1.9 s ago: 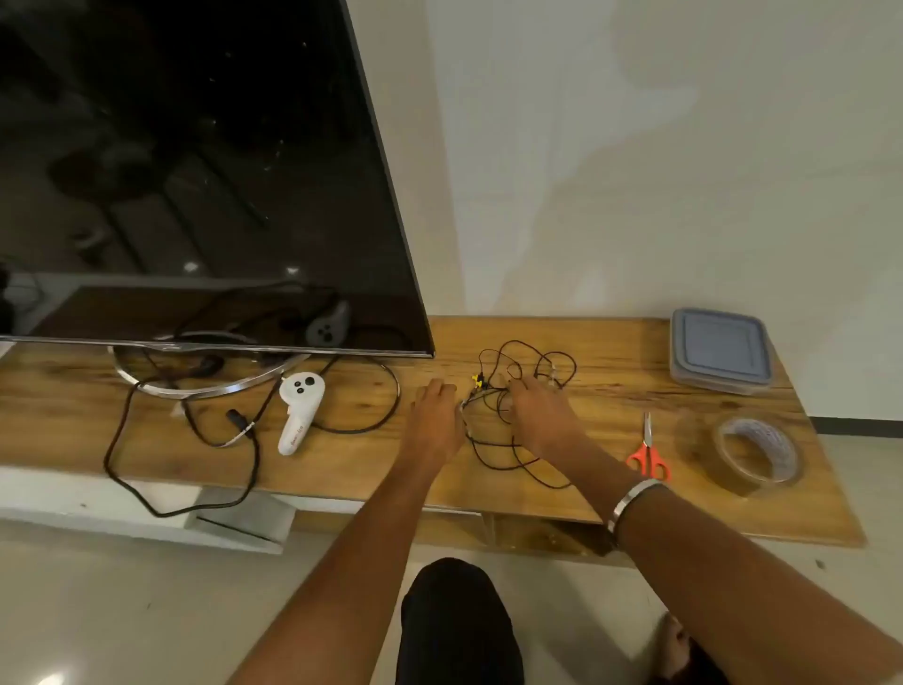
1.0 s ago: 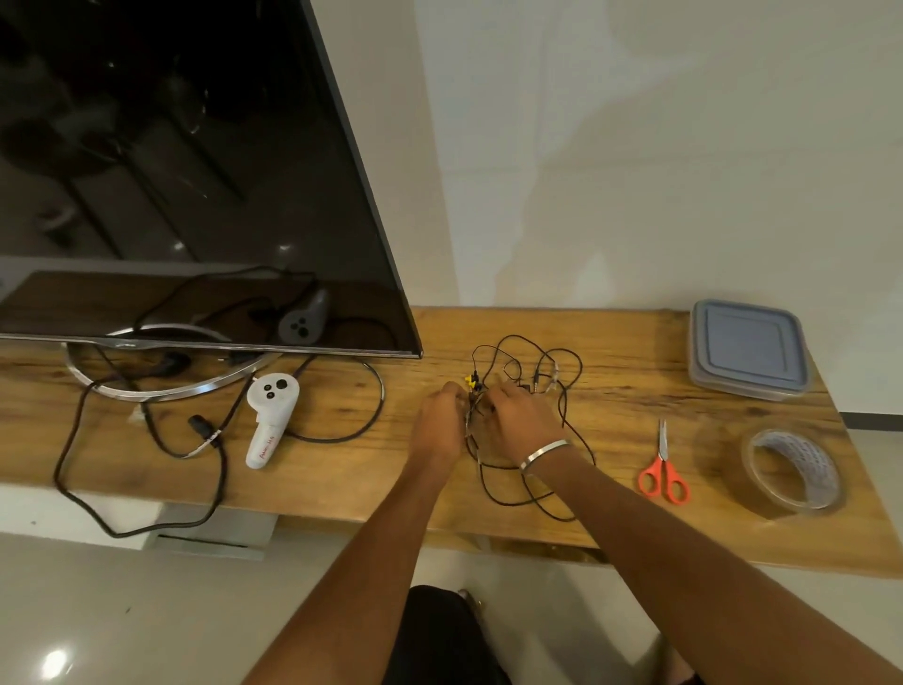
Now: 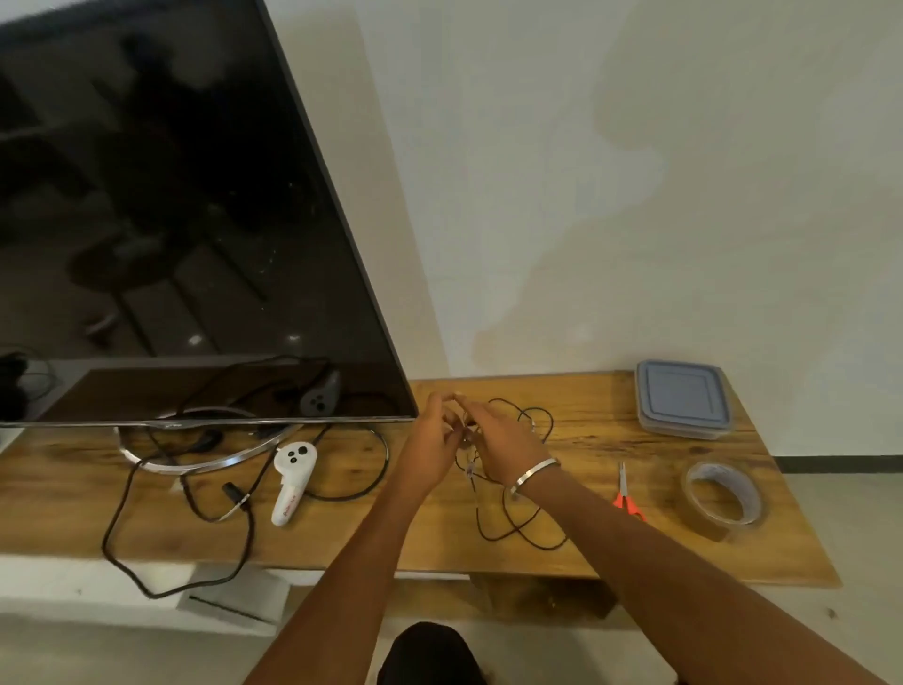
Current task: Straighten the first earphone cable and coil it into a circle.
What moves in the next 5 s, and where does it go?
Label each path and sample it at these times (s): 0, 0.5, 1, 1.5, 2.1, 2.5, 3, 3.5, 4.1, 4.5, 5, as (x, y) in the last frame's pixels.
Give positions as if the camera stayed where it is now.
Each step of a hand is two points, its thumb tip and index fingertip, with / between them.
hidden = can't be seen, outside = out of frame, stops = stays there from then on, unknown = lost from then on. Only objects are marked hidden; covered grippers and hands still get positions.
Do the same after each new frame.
black earphones with yellow earbuds: (477, 435) (512, 414) (496, 443) (503, 404) (512, 408) (518, 402) (539, 386) (550, 389) (560, 363) (561, 376) (570, 359)
left hand: (461, 426)/(458, 393) (504, 394)/(511, 405) (527, 385)/(528, 392) (525, 358)/(531, 372) (538, 367)/(540, 379) (539, 367)/(540, 382) (531, 381)/(530, 388) (551, 377)/(550, 388) (534, 366)/(536, 382) (549, 369)/(548, 384) (532, 361)/(535, 378)
right hand: (475, 436)/(456, 400) (579, 376)/(571, 378) (564, 378)/(551, 386) (619, 388)/(604, 380) (596, 368)/(587, 379) (601, 383)/(588, 370) (598, 366)/(584, 374) (553, 386)/(549, 391) (601, 376)/(589, 364) (574, 364)/(560, 369) (618, 363)/(600, 369)

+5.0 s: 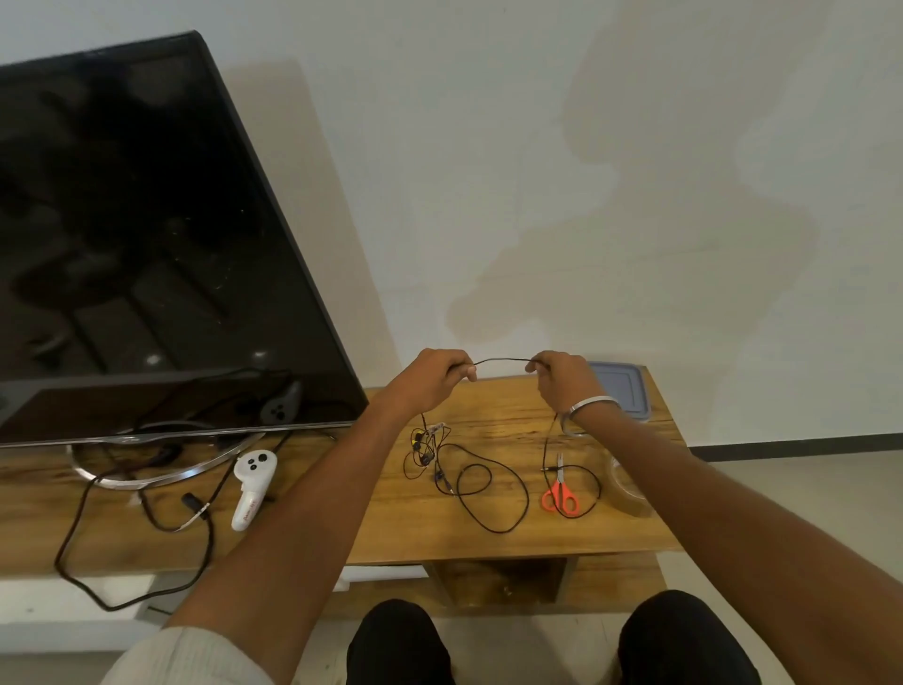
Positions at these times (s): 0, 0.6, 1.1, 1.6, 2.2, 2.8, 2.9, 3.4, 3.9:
black earphones with yellow earbuds: (502, 362) (503, 377) (513, 386) (512, 365) (512, 385) (541, 354) (545, 365) (534, 410) (529, 410)
left hand: (468, 364)/(471, 379) (480, 378)/(483, 391) (488, 377)/(483, 381) (479, 371)/(482, 376) (491, 373)/(494, 376) (455, 358)/(463, 371) (457, 356)/(465, 370) (483, 359)/(486, 372) (478, 363)/(485, 379)
right hand: (542, 364)/(529, 370) (521, 365)/(511, 374) (512, 395)/(507, 371) (522, 352)/(513, 361) (492, 382)/(490, 365) (550, 342)/(542, 352) (551, 357)/(544, 363) (489, 373)/(489, 364) (544, 350)/(533, 359)

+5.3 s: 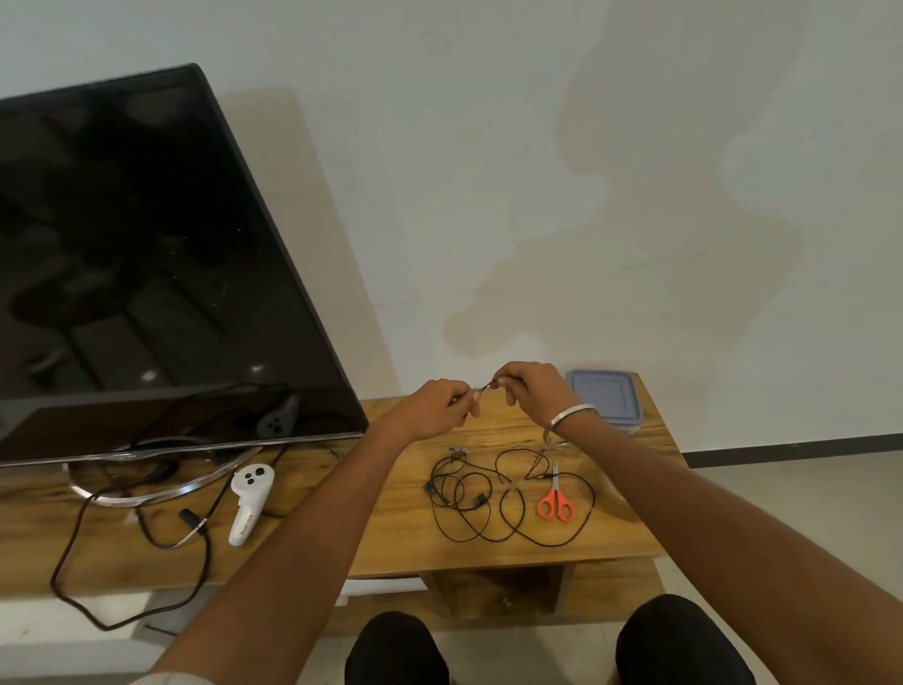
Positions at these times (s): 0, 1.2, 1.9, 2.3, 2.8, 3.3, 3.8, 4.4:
black earphones with yellow earbuds: (525, 438) (505, 450) (521, 442) (521, 442) (506, 413) (486, 409) (488, 405) (479, 409)
left hand: (479, 392)/(478, 415) (482, 372)/(494, 387) (485, 409)/(489, 422) (489, 414)/(494, 437) (478, 377)/(485, 398) (471, 361)/(493, 374) (486, 368)/(505, 384) (483, 404)/(491, 418)
right hand: (504, 374)/(496, 383) (492, 442)/(480, 442) (497, 430)/(496, 433) (498, 405)/(494, 407) (516, 389)/(503, 389) (494, 419)/(480, 424) (489, 432)/(479, 447) (488, 428)/(485, 445)

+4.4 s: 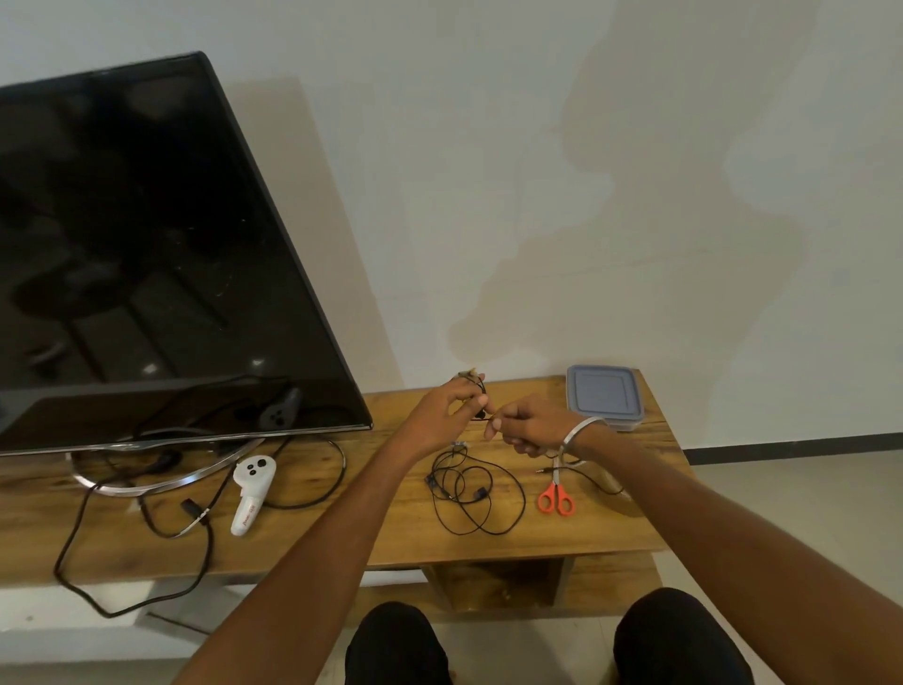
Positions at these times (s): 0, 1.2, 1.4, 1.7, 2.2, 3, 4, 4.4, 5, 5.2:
black earphones with yellow earbuds: (481, 403) (485, 418) (483, 414) (478, 402) (469, 399) (470, 426) (488, 439) (478, 407) (458, 415) (456, 420)
left hand: (485, 398)/(493, 412) (480, 384)/(487, 406) (471, 376)/(477, 397) (467, 367)/(477, 385) (472, 369)/(486, 386) (479, 417)/(490, 431) (496, 406)/(506, 427) (474, 373)/(487, 392) (472, 394)/(483, 413) (472, 401)/(477, 423)
right hand: (490, 421)/(486, 438) (503, 390)/(500, 400) (500, 392)/(495, 404) (495, 411)/(489, 424) (480, 440)/(471, 456) (495, 417)/(489, 437) (510, 413)/(497, 417) (488, 446)/(489, 462) (474, 437)/(467, 442) (474, 436)/(470, 434)

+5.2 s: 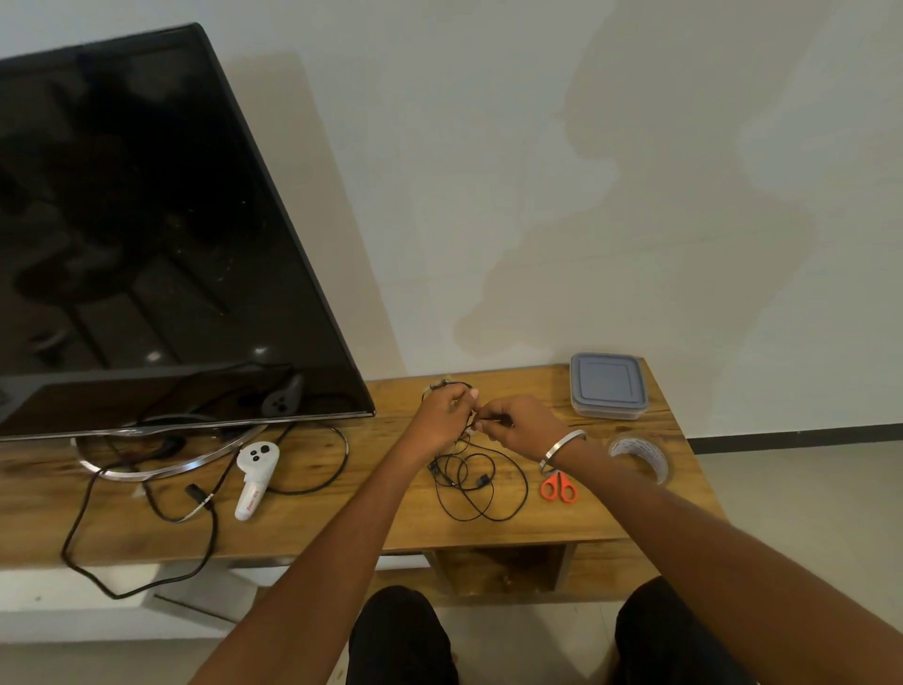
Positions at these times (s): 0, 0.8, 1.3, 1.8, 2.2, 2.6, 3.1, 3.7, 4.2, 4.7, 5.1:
black earphones with yellow earbuds: (460, 407) (468, 442) (476, 445) (478, 442) (479, 440) (479, 441) (482, 439) (490, 437) (504, 428) (509, 412) (511, 414)
left hand: (476, 388)/(480, 410) (464, 419)/(459, 431) (474, 409)/(464, 430) (478, 406)/(469, 427) (472, 410)/(469, 430) (480, 412)/(470, 432) (477, 412)/(469, 433) (483, 411)/(480, 426) (496, 404)/(504, 413) (500, 394)/(500, 393) (500, 399)/(499, 395)
right hand: (478, 423)/(473, 421) (479, 412)/(474, 410) (478, 413)/(471, 415) (480, 408)/(479, 411) (484, 433)/(478, 415) (485, 430)/(483, 422) (483, 431)/(482, 426) (491, 422)/(487, 414) (511, 401)/(511, 404) (515, 391)/(516, 393) (517, 398)/(519, 394)

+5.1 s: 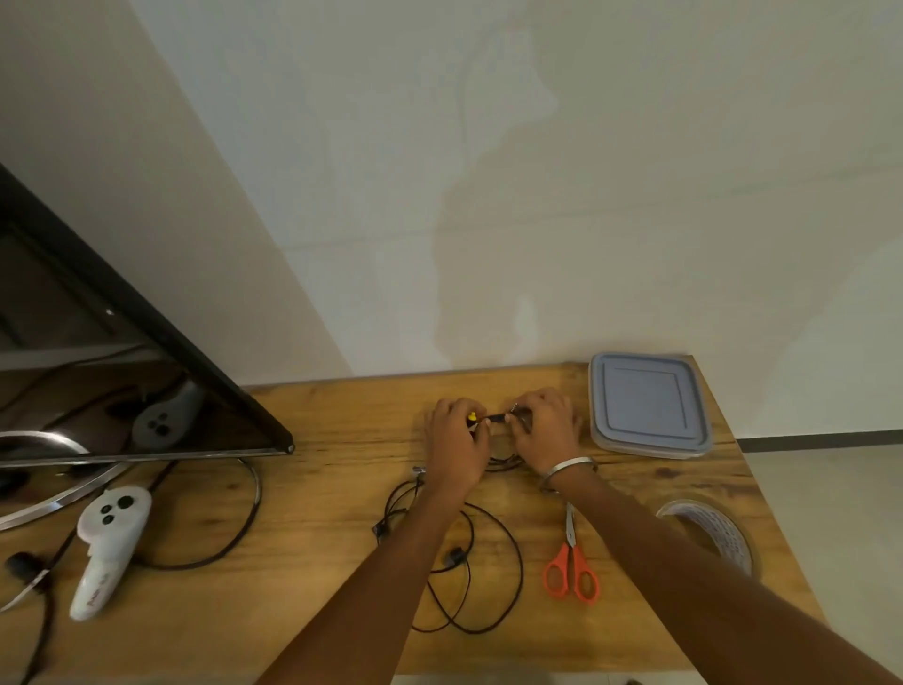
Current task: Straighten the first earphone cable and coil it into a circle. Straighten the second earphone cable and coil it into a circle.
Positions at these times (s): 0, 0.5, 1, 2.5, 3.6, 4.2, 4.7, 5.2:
plain black earphones: (449, 554) (449, 554) (449, 554) (440, 543) (440, 556) (448, 570) (449, 599) (451, 602)
left hand: (484, 418)/(483, 411) (494, 426)/(481, 403) (428, 445)/(427, 431) (360, 542)/(360, 537) (325, 468)/(342, 457) (358, 458)/(380, 442) (387, 515)/(398, 475) (406, 525)/(397, 466)
right hand: (509, 416)/(511, 408) (508, 428)/(503, 404) (497, 460)/(486, 431) (403, 553)/(400, 544) (488, 524)/(488, 540) (488, 516)/(468, 469) (425, 506)/(414, 496) (413, 500)/(420, 513)

